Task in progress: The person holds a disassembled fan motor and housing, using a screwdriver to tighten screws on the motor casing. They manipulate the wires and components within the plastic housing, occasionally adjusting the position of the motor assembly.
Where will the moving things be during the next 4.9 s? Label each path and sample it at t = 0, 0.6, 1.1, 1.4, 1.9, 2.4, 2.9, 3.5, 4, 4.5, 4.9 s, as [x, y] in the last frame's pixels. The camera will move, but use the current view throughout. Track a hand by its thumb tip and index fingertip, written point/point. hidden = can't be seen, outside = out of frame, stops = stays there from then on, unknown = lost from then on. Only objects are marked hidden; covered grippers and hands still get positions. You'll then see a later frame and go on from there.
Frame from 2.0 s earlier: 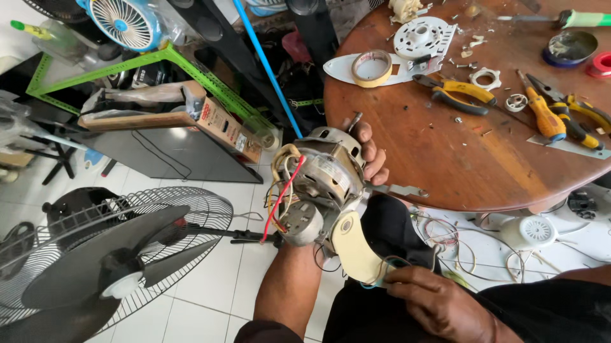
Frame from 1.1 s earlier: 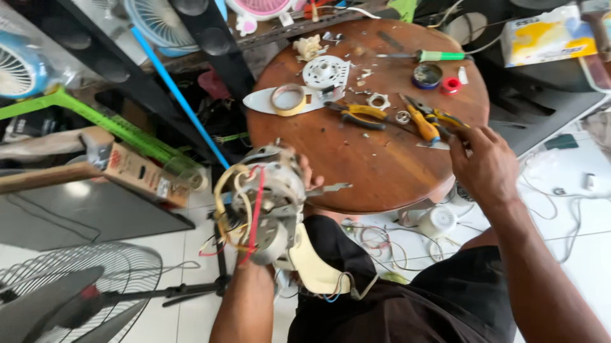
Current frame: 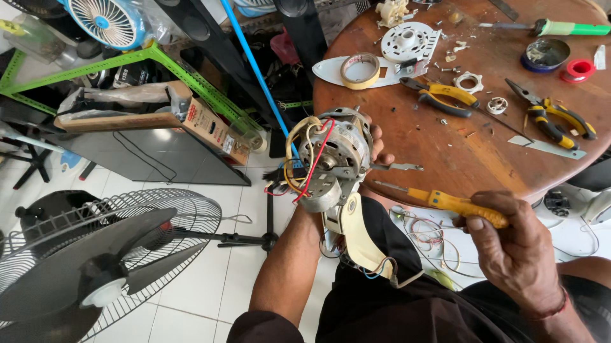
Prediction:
fan motor with cream plastic housing and wires: [336, 183] [335, 189] [335, 189] [331, 187] [330, 187] [333, 189] [336, 192] [338, 199] [330, 198] [341, 186] [362, 178]
yellow-handled screwdriver: [444, 201] [434, 202] [429, 210] [426, 208] [429, 201] [438, 203] [440, 206] [441, 207] [433, 211] [456, 138] hidden
left hand: [319, 129]/[366, 125] [320, 133]/[366, 129] [319, 133]/[364, 129] [318, 134]/[363, 130] [318, 133]/[362, 129] [321, 133]/[366, 129] [321, 135]/[365, 131] [326, 140]/[368, 138] [315, 138]/[364, 132] [299, 130]/[346, 116] [315, 132]/[346, 121]
right hand: [474, 222]/[478, 201] [466, 217]/[466, 204] [460, 234]/[463, 212] [461, 237]/[455, 209] [465, 219]/[472, 192] [472, 219]/[487, 193] [476, 222]/[487, 190] [481, 211]/[473, 193] [468, 221]/[460, 205] [466, 153]/[474, 136] [377, 207]/[347, 108]

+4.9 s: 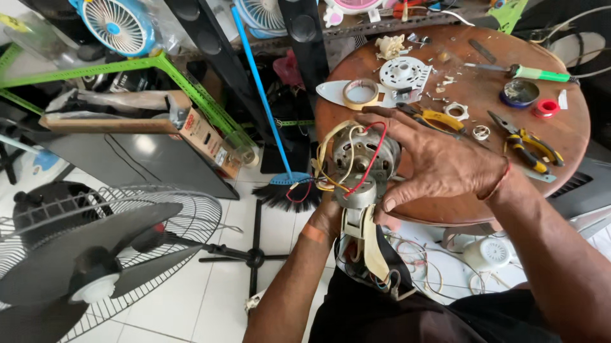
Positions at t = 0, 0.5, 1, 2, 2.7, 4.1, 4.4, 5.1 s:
fan motor with cream plastic housing and wires: [361, 189] [350, 197] [359, 202] [372, 220] [412, 180] [319, 129] [327, 119] [326, 125]
left hand: [320, 144]/[348, 136] [320, 156]/[343, 146] [324, 160]/[342, 149] [354, 160]/[364, 144] [377, 168]/[390, 182] [273, 115]/[327, 123] [277, 106]/[352, 104] [278, 107]/[340, 99]
right hand: [385, 206]/[359, 119] [374, 197]/[345, 132] [376, 205]/[361, 140] [408, 221]/[387, 167] [412, 198]/[403, 101] [423, 218]/[420, 206] [367, 229]/[370, 199] [420, 270]/[408, 252]

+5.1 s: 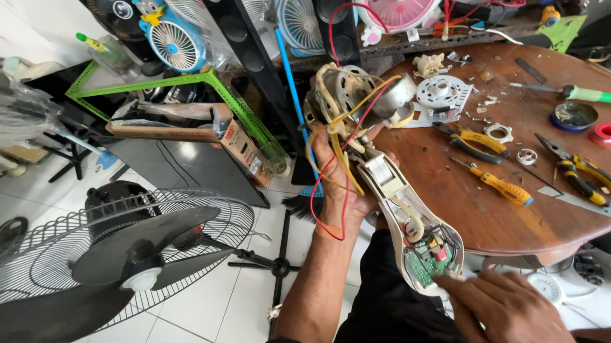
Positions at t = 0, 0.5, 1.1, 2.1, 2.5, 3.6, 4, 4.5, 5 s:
fan motor with cream plastic housing and wires: [363, 143] [368, 149] [382, 164] [365, 173] [360, 171] [364, 160] [373, 169] [366, 171] [351, 161]
left hand: [318, 125]/[378, 119] [322, 133]/[392, 130] [374, 154]/[372, 130] [328, 167]/[376, 166] [322, 161]/[366, 157] [323, 154]/[379, 144] [336, 153]/[376, 162] [328, 161]/[377, 149] [301, 148]/[377, 132]
right hand: [453, 297]/[440, 276] [459, 328]/[448, 298] [414, 233]/[424, 220] [437, 274]/[442, 252] [436, 265]/[440, 250] [478, 306]/[451, 270] [454, 318]/[434, 289] [457, 337]/[433, 315] outside

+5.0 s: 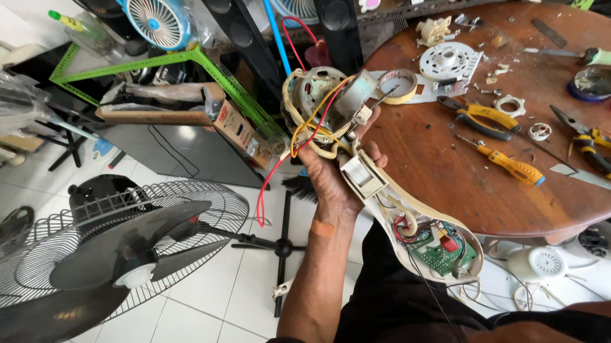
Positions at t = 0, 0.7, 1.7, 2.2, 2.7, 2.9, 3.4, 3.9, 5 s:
fan motor with cream plastic housing and wires: [346, 145] [350, 142] [359, 158] [393, 174] [384, 202] [387, 200] [400, 200] [405, 193] [384, 184]
left hand: [290, 133]/[374, 111] [311, 135]/[371, 123] [310, 150]/[378, 139] [365, 166]/[381, 167] [382, 183]/[375, 153] [378, 178]/[369, 141] [392, 184]/[380, 152] [397, 182]/[380, 143] [364, 167]/[376, 164]
right hand: outside/[540, 338] [521, 294]/[582, 252] [458, 261]/[446, 270] [438, 238]/[444, 220] [400, 213]/[394, 202] [408, 193]/[412, 177] [444, 134]/[440, 109] [461, 159]/[441, 148] [483, 212]/[450, 201]

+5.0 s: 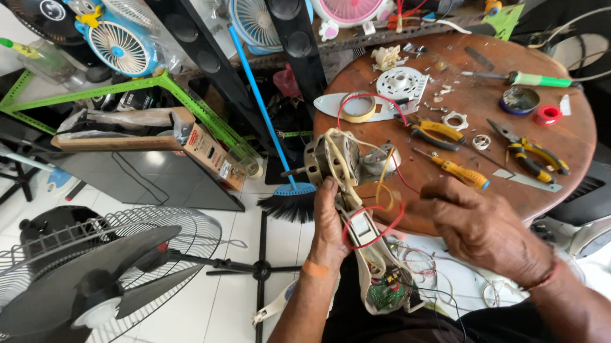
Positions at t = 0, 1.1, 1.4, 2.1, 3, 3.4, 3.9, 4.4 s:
fan motor with cream plastic housing and wires: [351, 195] [355, 197] [352, 197] [351, 196] [307, 143] [308, 154] [295, 168] [292, 174]
left hand: [331, 180]/[343, 178] [338, 183]/[362, 192] [331, 181]/[356, 196] [332, 180]/[355, 189] [265, 129]/[316, 122] [267, 140]/[311, 127] [242, 166]/[304, 145] [245, 183]/[300, 164]
right hand: [437, 213]/[408, 206] [481, 226]/[435, 214] [473, 243]/[438, 231] [481, 263]/[457, 253] [541, 304]/[529, 320] [420, 230]/[419, 205] [410, 247]/[405, 219] [390, 241]/[373, 220]

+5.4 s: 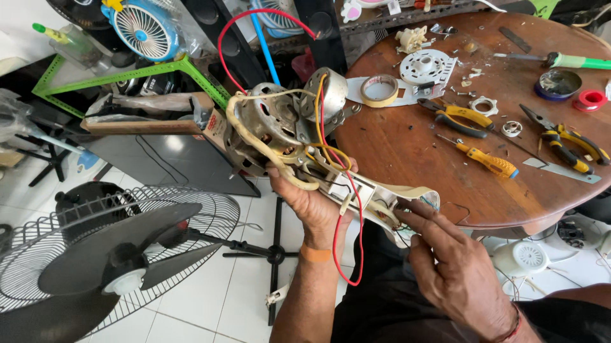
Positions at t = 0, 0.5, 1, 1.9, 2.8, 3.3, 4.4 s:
fan motor with cream plastic housing and wires: [320, 167] [328, 165] [338, 158] [344, 167] [362, 179] [351, 173] [396, 272]
left hand: [272, 170]/[323, 154] [282, 162]/[329, 151] [297, 152]/[328, 143] [308, 154]/[337, 150] [349, 166]/[328, 137] [320, 163]/[336, 146] [390, 270]/[371, 199]
right hand: [416, 241]/[397, 211] [403, 246]/[386, 215] [439, 263]/[443, 240] [445, 274]/[427, 262] [437, 271]/[432, 246] [432, 258]/[430, 240] [478, 300]/[476, 242]

